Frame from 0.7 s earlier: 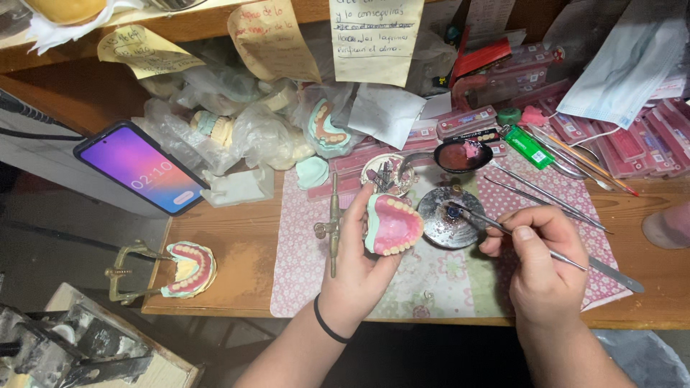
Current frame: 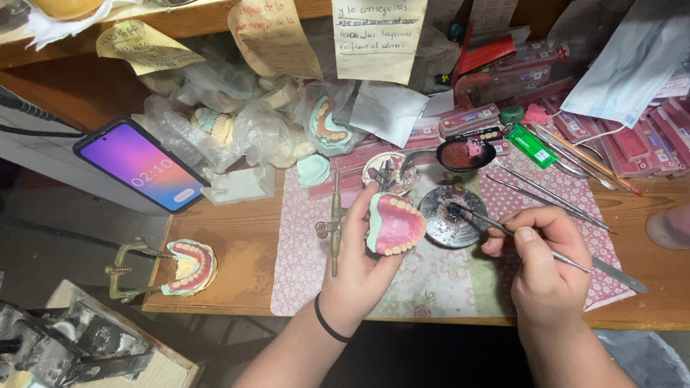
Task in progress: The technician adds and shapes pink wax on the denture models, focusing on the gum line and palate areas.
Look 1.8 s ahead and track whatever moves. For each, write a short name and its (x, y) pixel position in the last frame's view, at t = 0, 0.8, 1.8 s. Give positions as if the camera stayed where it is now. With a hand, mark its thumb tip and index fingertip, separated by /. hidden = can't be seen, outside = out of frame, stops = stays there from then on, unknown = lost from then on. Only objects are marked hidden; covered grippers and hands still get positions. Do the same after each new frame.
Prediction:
metal wax carving tool: (522, 239) (524, 248) (468, 282)
right hand: (521, 230)/(514, 229) (519, 243)/(515, 239) (463, 287)/(442, 275)

